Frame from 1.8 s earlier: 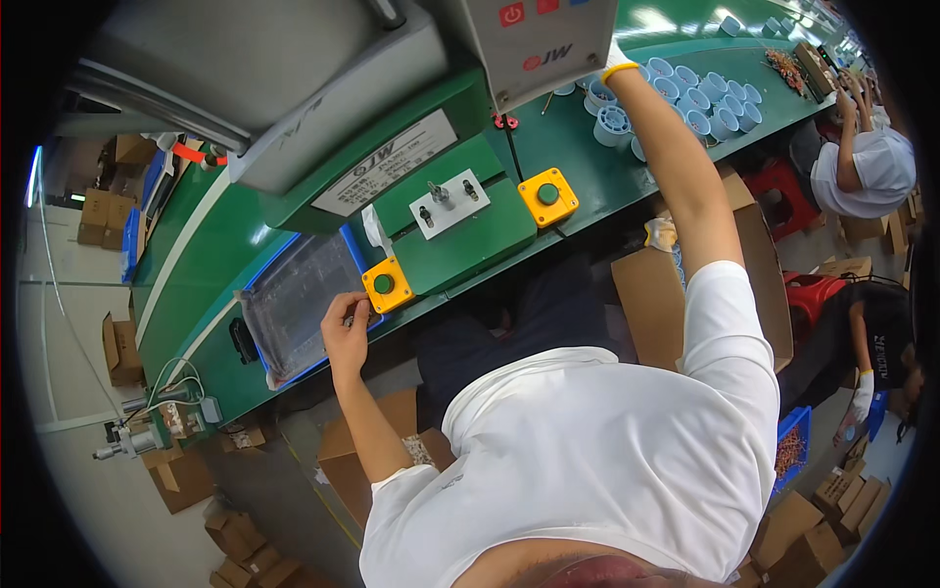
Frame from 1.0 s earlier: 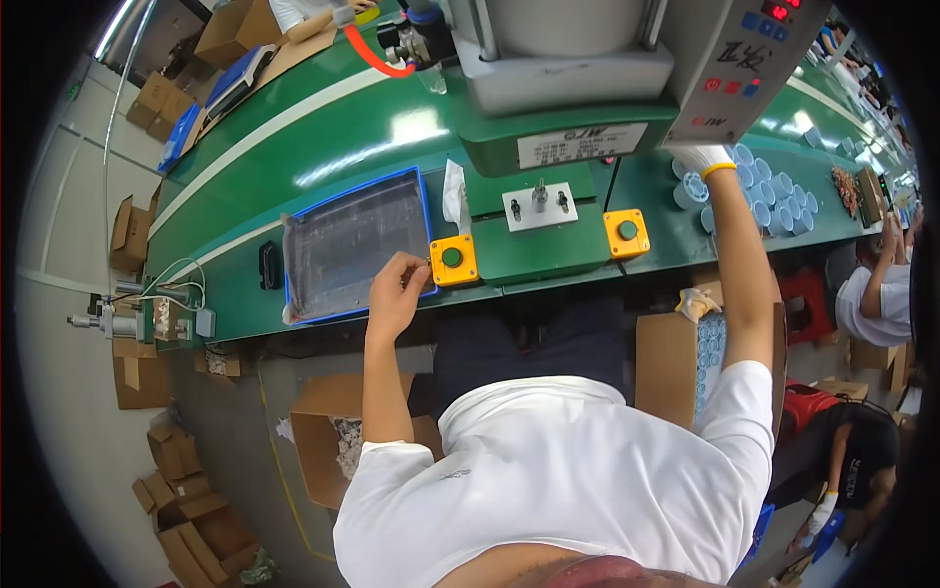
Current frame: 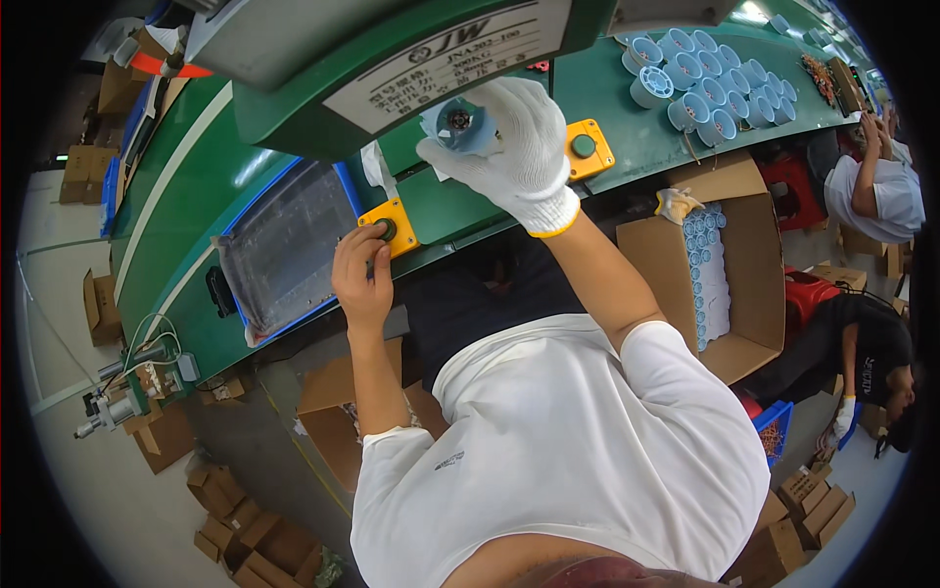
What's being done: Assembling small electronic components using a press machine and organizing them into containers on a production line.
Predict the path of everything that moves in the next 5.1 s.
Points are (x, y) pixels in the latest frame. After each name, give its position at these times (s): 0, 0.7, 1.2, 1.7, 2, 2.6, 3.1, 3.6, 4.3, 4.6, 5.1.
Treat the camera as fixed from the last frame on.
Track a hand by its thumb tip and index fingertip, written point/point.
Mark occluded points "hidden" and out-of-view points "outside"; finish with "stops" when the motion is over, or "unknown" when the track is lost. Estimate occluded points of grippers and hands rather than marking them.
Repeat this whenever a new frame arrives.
left hand: (385, 243)/(380, 243) (389, 242)/(382, 242) (386, 231)/(381, 230) (391, 208)/(386, 203) (388, 208)/(385, 203) (449, 109)/(430, 101) (467, 111)/(453, 97) (402, 219)/(387, 205) (338, 238)/(335, 233) (327, 232)/(326, 227) (376, 227)/(379, 220)
right hand: (434, 144)/(461, 93) (434, 145)/(456, 91) (587, 143)/(585, 125) (590, 134)/(586, 119) (590, 134)/(585, 120) (590, 132)/(583, 120) (594, 131)/(587, 120) (595, 139)/(585, 138) (595, 137)/(586, 134) (590, 142)/(584, 139) (563, 135)/(565, 125)

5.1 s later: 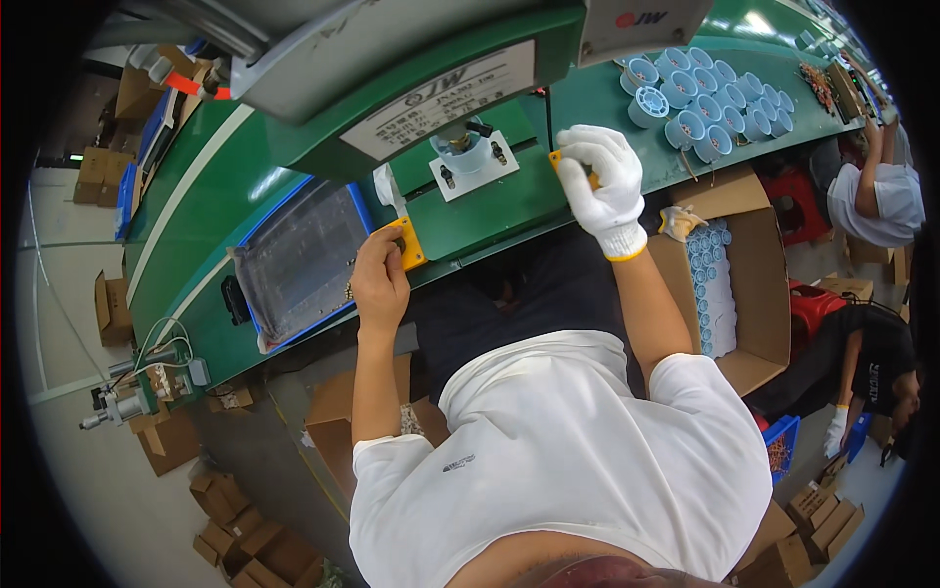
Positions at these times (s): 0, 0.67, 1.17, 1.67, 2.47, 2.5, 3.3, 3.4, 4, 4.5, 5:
light blue plastic cup housing: (463, 148) (503, 143) hidden hidden hidden hidden hidden hidden hidden hidden hidden
light blue plastic cup housing: (712, 143) (712, 143) (712, 143) (703, 169) (462, 145) (462, 144) (469, 148) stops
left hand: (390, 246)/(393, 240) (385, 259)/(385, 255) (378, 253)/(378, 247) (382, 253)/(383, 245) (387, 253)/(386, 249) (388, 253)/(386, 249) (386, 231)/(386, 230) (392, 219)/(389, 214) (405, 212)/(405, 206) (439, 136)/(423, 131) (467, 139)/(450, 130)
right hand: (565, 162)/(567, 152) (510, 150)/(532, 135) (559, 33)/(569, 30) (679, 173)/(703, 166) (449, 165)/(462, 117) (450, 164)/(463, 114) (592, 164)/(590, 145) stops

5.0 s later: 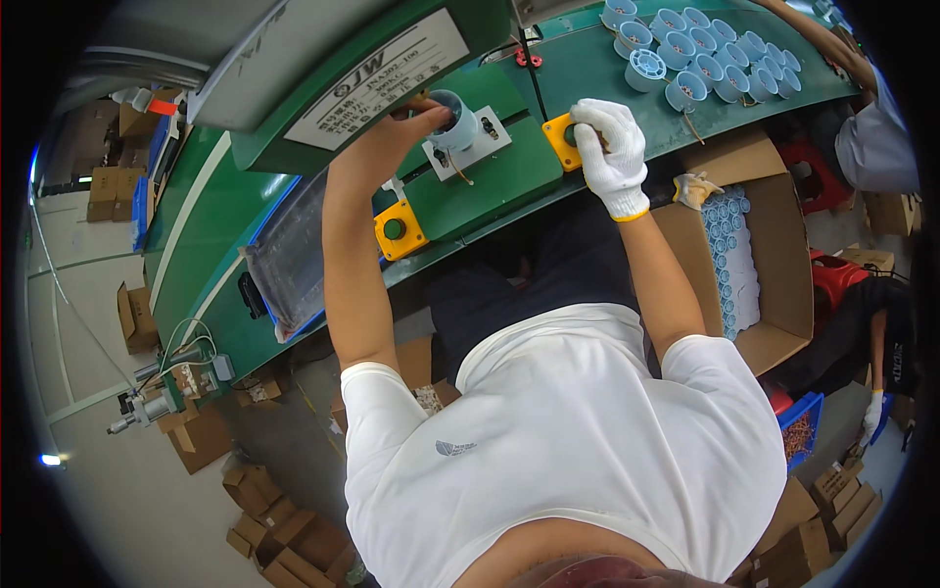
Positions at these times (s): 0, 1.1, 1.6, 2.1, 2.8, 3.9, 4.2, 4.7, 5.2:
light blue plastic cup housing: (684, 91) (684, 91) (684, 91) (684, 91) (684, 91) (684, 91) (684, 91) (612, 91) (474, 113)
left hand: (447, 116)/(432, 109) (408, 154)/(400, 142) (386, 236)/(375, 228) (337, 286)/(330, 288) (344, 282)/(334, 285) (382, 234)/(376, 226) (411, 218)/(404, 214) (405, 221)/(399, 218) (411, 217)/(404, 212)
right hand: (579, 127)/(577, 116) (582, 133)/(578, 122) (596, 132)/(585, 122) (594, 128)/(583, 117) (589, 126)/(583, 118) (444, 147)/(459, 91) (572, 24)/(592, 4) (633, 43)/(646, 30) (465, 147)/(484, 76)

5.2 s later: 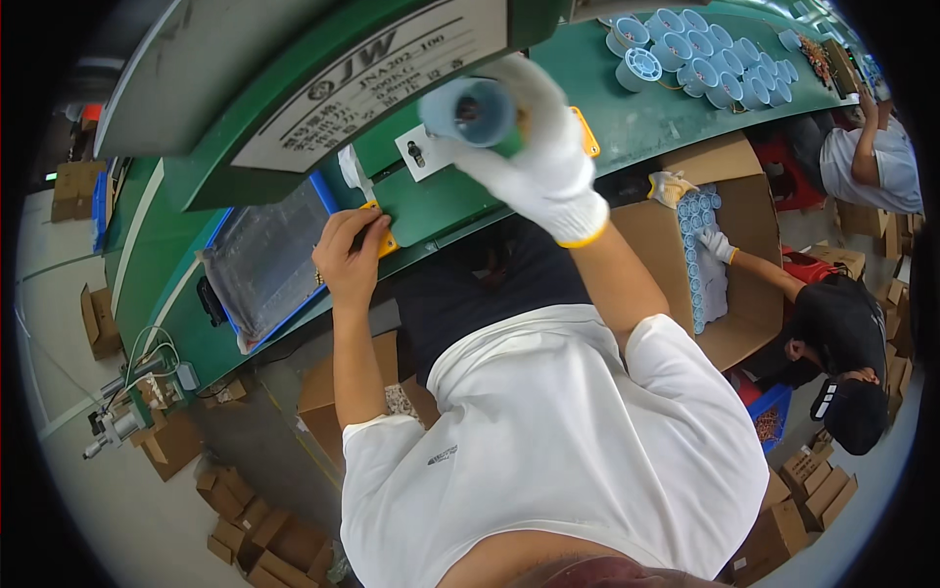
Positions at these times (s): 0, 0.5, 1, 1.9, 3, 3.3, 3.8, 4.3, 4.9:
light blue plastic cup housing: (467, 112) (431, 128) stops
left hand: (380, 218)/(372, 212) (383, 220)/(375, 217) (366, 246)/(362, 242) (370, 202)/(365, 196) (424, 111)/(406, 100) (427, 109)/(410, 100) (392, 218)/(377, 208) (343, 232)/(330, 222) (343, 238)/(343, 234)
right hand: (449, 148)/(478, 68) (414, 150)/(418, 85) (558, 146)/(560, 129) (570, 128)/(574, 131) (564, 131)/(564, 128) (566, 127)/(566, 124) (566, 137)/(566, 136) (576, 138)/(572, 132) (578, 128)/(574, 124)

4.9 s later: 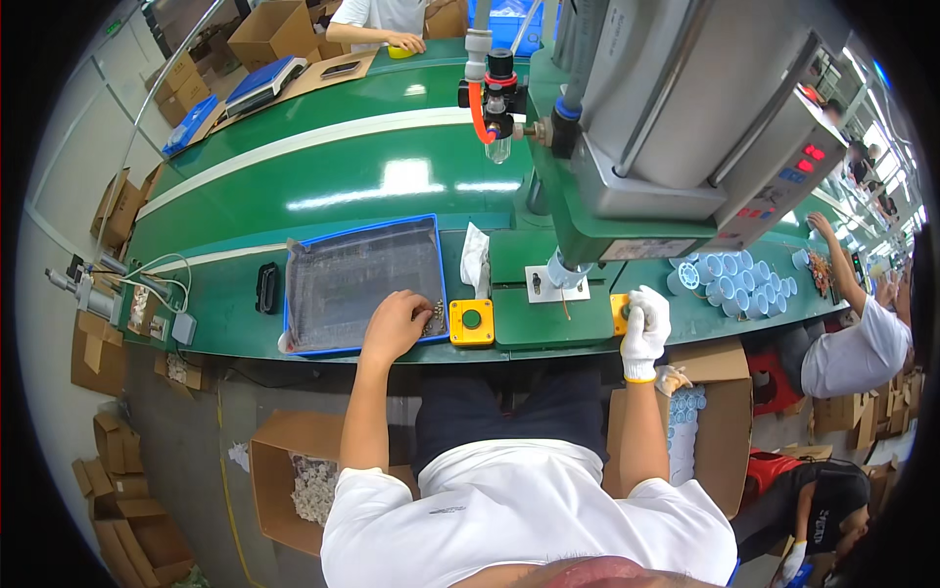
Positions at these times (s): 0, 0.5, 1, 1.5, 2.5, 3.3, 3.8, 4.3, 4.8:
light blue plastic cup housing: (566, 270) (566, 270) (654, 256) hidden hidden hidden hidden hidden hidden
light blue plastic cup housing: (683, 278) (683, 278) (683, 278) (683, 278) (614, 278) (570, 270) (559, 271) (510, 241) (459, 212)
left hand: (427, 313)/(426, 310) (415, 294)/(413, 291) (401, 298)/(399, 298) (402, 299)/(401, 299) (412, 302)/(411, 295) (413, 302)/(412, 295) (415, 302)/(413, 297) (451, 312)/(453, 305) (474, 308)/(475, 302)
right hand: (636, 308)/(634, 304) (584, 283)/(622, 247) (633, 252)/(664, 236) (616, 182)/(628, 175) (609, 291)/(628, 250) (547, 284)/(584, 242) (535, 280)/(561, 245) (555, 282)/(581, 247) (580, 245)/(587, 234)

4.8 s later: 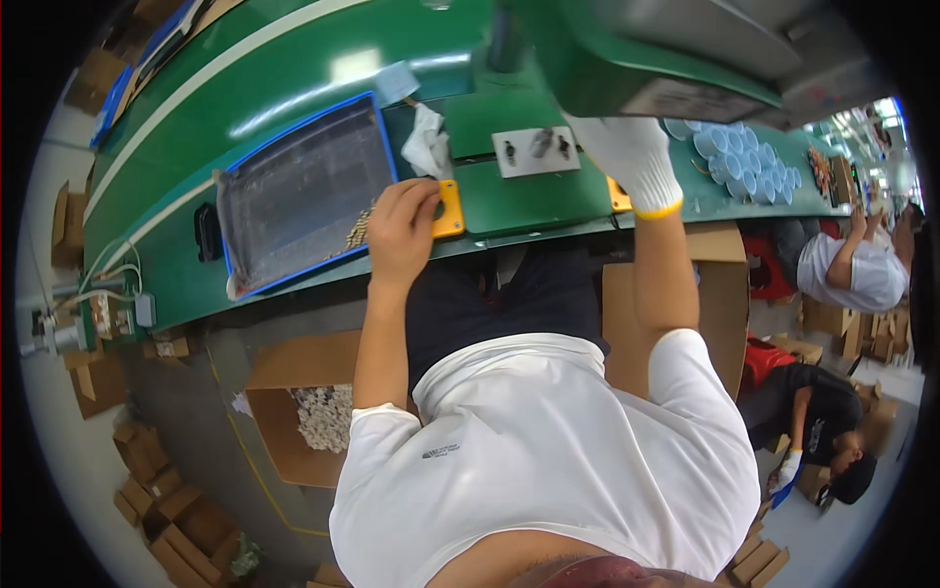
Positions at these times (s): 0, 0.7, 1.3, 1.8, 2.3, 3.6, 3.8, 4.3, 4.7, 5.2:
light blue plastic cup housing: (395, 84) (511, 106) (628, 151) (557, 144) (548, 142) (560, 132) stops
left hand: (433, 195)/(432, 187) (450, 194)/(447, 187) (428, 197)/(428, 191) (421, 197)/(420, 192) (420, 199)/(421, 193) (443, 189)/(435, 185) (442, 192)/(435, 185) (518, 111)/(503, 97) (534, 117)/(513, 105) (438, 141)/(440, 123)
right hand: (559, 104)/(566, 91) (398, 68)/(406, 53) (620, 154)/(651, 114) (507, 149)/(563, 102) (513, 151)/(547, 103) (619, 182)/(628, 166) (619, 182)/(628, 166) (619, 180)/(627, 165) (616, 180)/(623, 165) (619, 182)/(621, 172)

